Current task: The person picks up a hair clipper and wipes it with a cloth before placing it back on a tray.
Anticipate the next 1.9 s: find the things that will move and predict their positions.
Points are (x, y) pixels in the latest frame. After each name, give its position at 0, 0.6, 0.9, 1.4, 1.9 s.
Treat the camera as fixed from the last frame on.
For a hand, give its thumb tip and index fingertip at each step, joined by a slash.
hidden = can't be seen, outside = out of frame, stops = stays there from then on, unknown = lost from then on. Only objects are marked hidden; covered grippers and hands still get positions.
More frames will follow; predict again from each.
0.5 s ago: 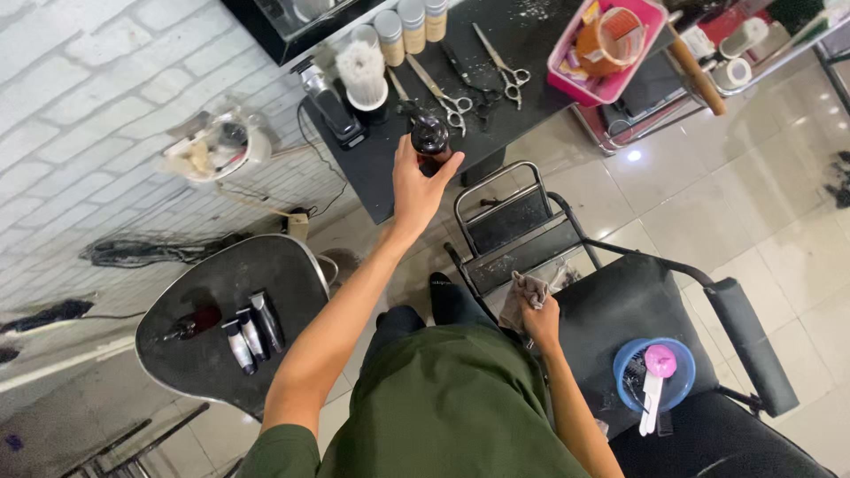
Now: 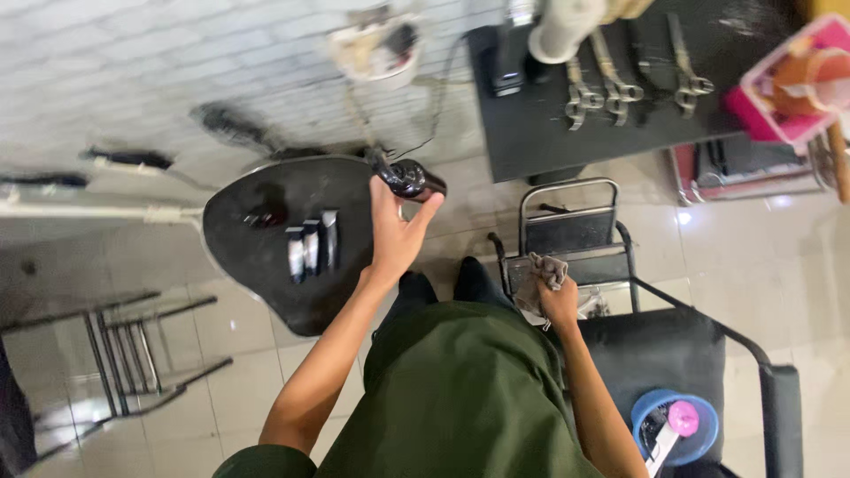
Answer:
dark brown spray bottle: (412, 181) (289, 184) (292, 183) (294, 187) (297, 189)
crumpled grey cloth: (539, 281) (485, 301) (503, 328) stops
left hand: (440, 197)/(421, 181) (309, 182)/(282, 176) (311, 180)/(285, 183) (312, 181)/(283, 185) (322, 189)/(273, 196)
right hand: (539, 278)/(545, 272) (479, 299)/(486, 293) (497, 323)/(503, 320) stops

